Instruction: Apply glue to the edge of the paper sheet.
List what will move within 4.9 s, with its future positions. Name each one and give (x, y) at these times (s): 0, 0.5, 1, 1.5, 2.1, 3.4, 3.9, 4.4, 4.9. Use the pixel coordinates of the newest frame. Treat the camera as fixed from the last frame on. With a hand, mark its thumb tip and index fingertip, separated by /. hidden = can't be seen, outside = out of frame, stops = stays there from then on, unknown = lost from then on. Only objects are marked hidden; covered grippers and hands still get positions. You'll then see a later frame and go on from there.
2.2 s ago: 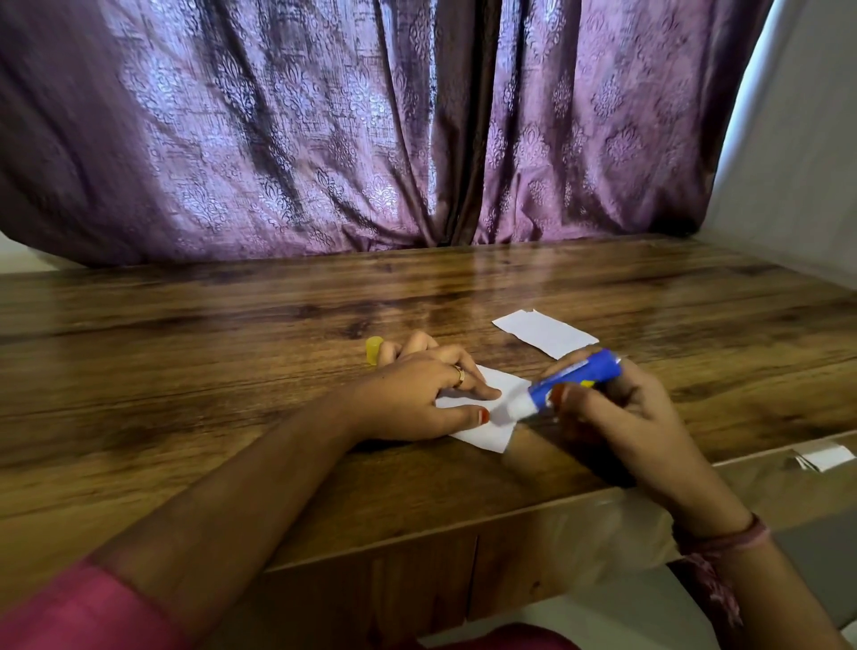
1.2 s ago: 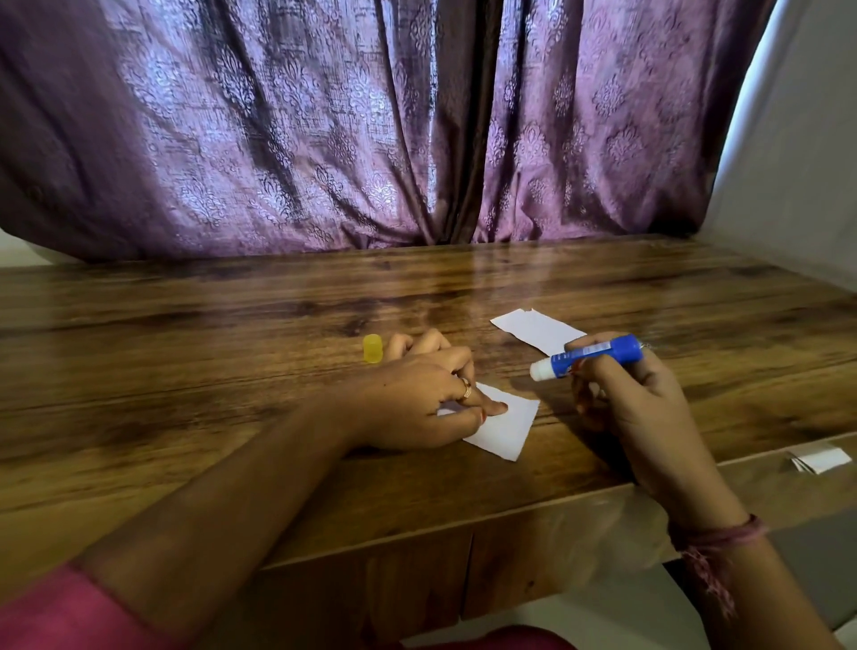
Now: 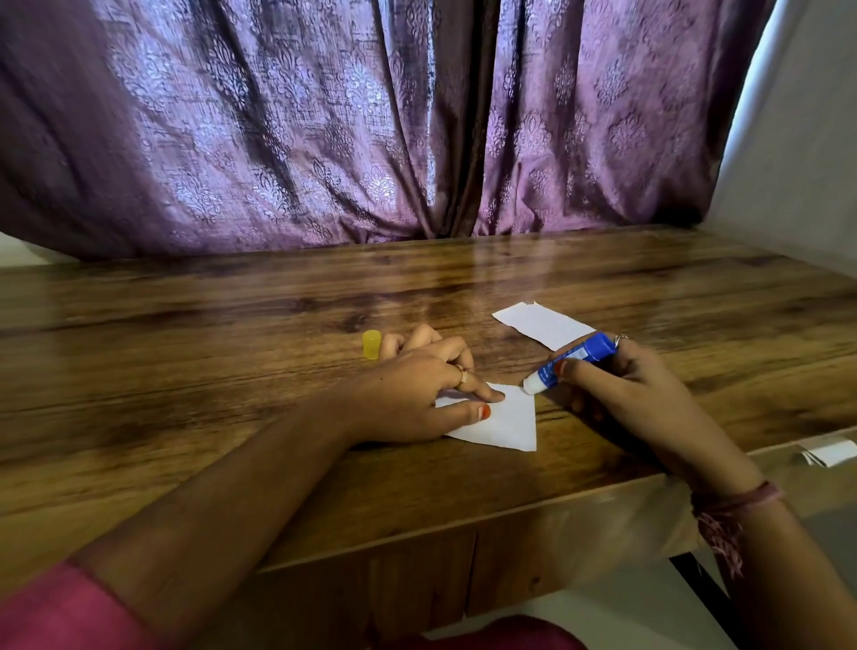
blue glue stick: (570, 363) (569, 373) (568, 381) (568, 386) (568, 394) (565, 404) (567, 403) (578, 382) (574, 357)
left hand: (492, 405)/(505, 392) (492, 407)/(505, 395) (493, 406)/(505, 395) (493, 406)/(503, 394) (492, 406)/(505, 394) (492, 407)/(506, 395) (492, 407)/(505, 394) (491, 407)/(504, 394) (487, 385)/(502, 378)
right hand: (555, 361)/(555, 380) (558, 369)/(555, 387) (551, 378)/(547, 387) (553, 387)/(546, 396) (558, 396)/(551, 405) (557, 404)/(544, 404) (563, 401)/(546, 403) (570, 383)/(561, 389) (569, 361)/(568, 349)

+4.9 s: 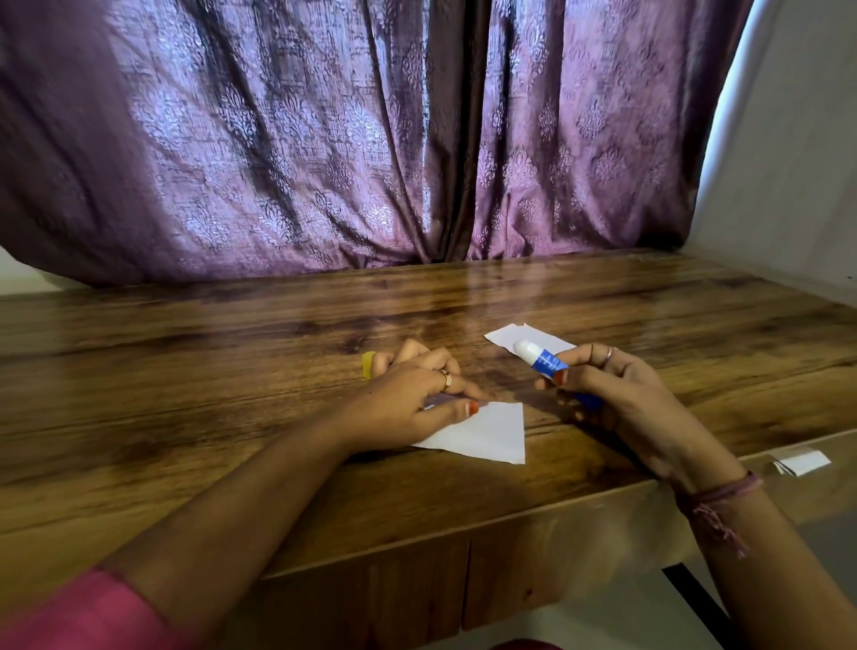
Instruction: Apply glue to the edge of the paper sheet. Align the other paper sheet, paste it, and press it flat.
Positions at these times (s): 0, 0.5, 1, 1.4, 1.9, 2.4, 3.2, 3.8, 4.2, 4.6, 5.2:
blue glue stick: (558, 374) (479, 328) (412, 329) (402, 330) stops
white paper sheet with notched corner: (532, 342) (532, 342) (532, 342) (532, 342) (532, 342) (538, 344) (543, 350) (539, 344) (532, 350) (513, 353) (474, 381)
left hand: (478, 401)/(493, 395) (350, 288)/(361, 289) (340, 308)/(351, 306) (341, 309)/(353, 308) (346, 311)/(355, 315) (344, 310)/(352, 319) (336, 308)/(345, 312) (334, 289)/(340, 299) (400, 370)/(403, 360) (405, 381)/(436, 399) (412, 392)/(438, 409)
right hand: (553, 378)/(552, 367) (477, 347)/(471, 320) (414, 351)/(415, 333) (404, 351)/(392, 332) (461, 339)/(447, 312) (541, 337)/(557, 335) (526, 361)/(545, 333) (541, 339)/(550, 336) (531, 348)/(536, 342) (519, 351)/(513, 345) (485, 370)/(475, 366)

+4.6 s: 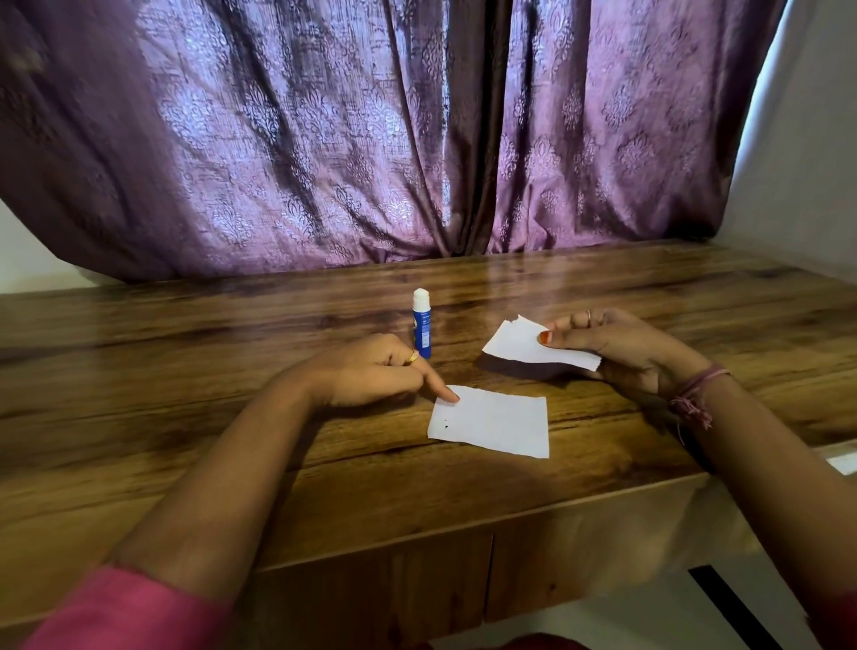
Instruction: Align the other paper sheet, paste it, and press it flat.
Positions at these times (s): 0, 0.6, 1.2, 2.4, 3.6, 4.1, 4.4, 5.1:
white paper sheet with notched corner: (540, 346) (504, 374) (486, 394) (483, 405) stops
left hand: (427, 374)/(458, 393) (434, 385)/(460, 403) (429, 417)/(414, 408) stops
right hand: (543, 345)/(536, 339) (508, 364)/(497, 360) (496, 386)/(485, 376) (493, 395)/(483, 383) stops

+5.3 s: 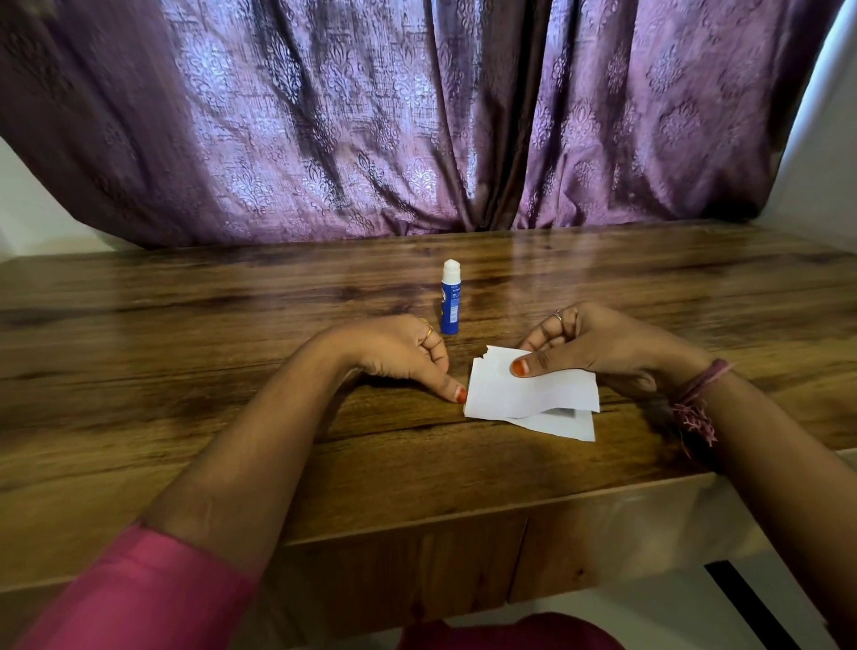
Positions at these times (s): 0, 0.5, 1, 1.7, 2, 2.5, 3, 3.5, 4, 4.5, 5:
right hand: (523, 373)/(516, 366) (519, 375)/(514, 367) (519, 372)/(515, 363) (517, 368)/(514, 365) (516, 370)/(517, 366) (515, 370)/(516, 366) (515, 370)/(517, 367) (530, 376)/(521, 368) (547, 376)/(534, 363) (574, 383)/(556, 358) (570, 387)/(553, 372)

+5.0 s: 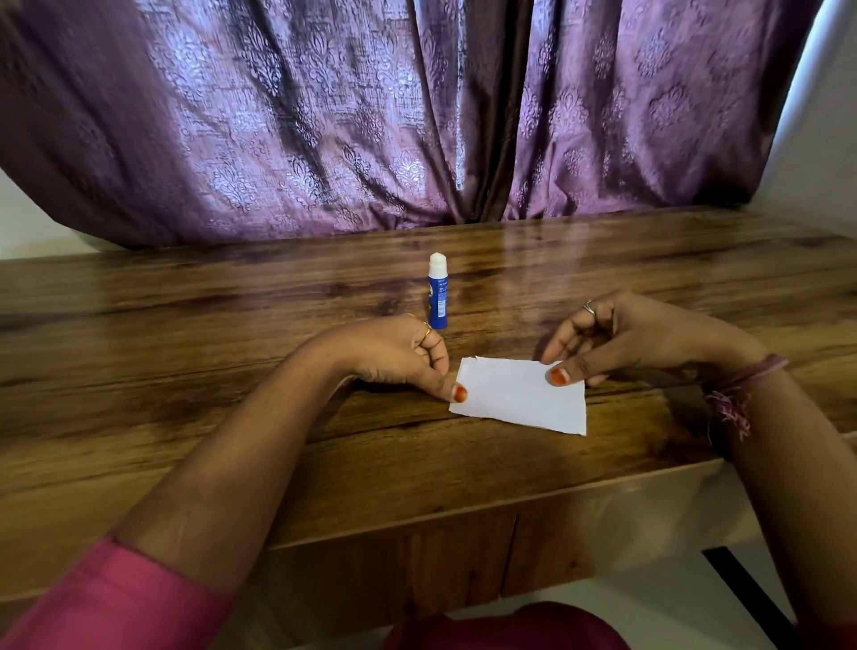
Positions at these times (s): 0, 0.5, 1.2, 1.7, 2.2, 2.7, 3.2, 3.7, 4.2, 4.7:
left hand: (464, 395)/(448, 382) (465, 397)/(452, 384) (463, 394)/(455, 387) (464, 394)/(455, 385) (466, 395)/(457, 386) (465, 398)/(455, 390) (511, 401)/(468, 389) stops
right hand: (559, 380)/(542, 365) (559, 382)/(542, 362) (552, 382)/(540, 363) (552, 386)/(541, 363) (552, 388)/(539, 363) (549, 385)/(537, 366) (553, 396)/(535, 365) (554, 404)/(535, 369) (554, 400)/(537, 373) (520, 395)/(511, 380)

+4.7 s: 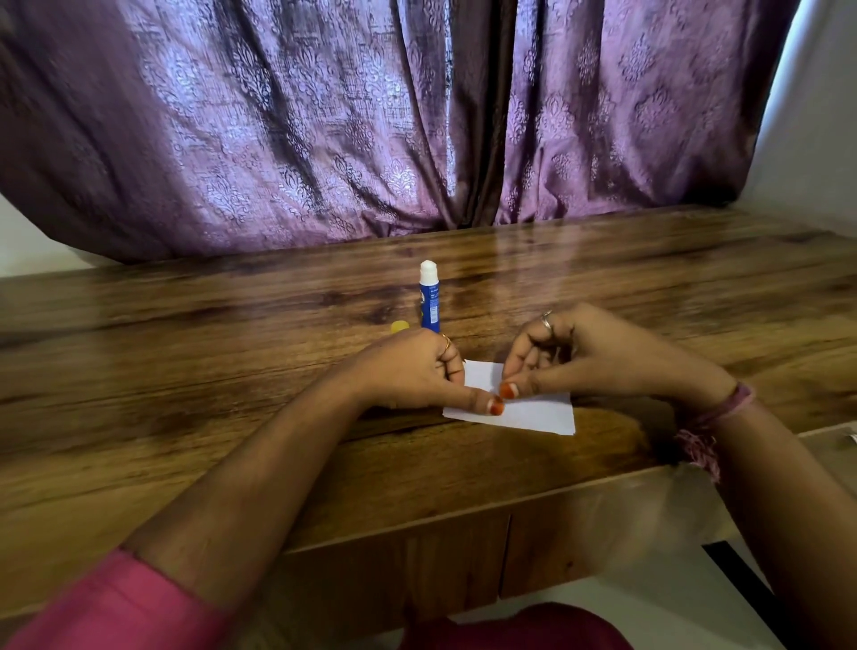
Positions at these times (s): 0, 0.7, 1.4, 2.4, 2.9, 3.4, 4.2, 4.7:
white paper sheet with notched corner: (510, 397) (509, 399) (509, 397) (509, 398) (516, 395) (518, 393) (534, 388) (533, 389)
left hand: (500, 406)/(459, 399) (451, 403)/(456, 394) (460, 408)/(457, 395) (465, 373)/(460, 368) (602, 520)/(583, 411) (607, 509)/(584, 409) (569, 452)/(523, 392) (599, 500)/(566, 433)
right hand: (510, 399)/(501, 383) (457, 409)/(483, 393) (532, 429)/(547, 409) (606, 427)/(555, 421) (605, 431)/(554, 416) (613, 414)/(556, 403) (624, 441)/(572, 424) (617, 409)/(558, 407)

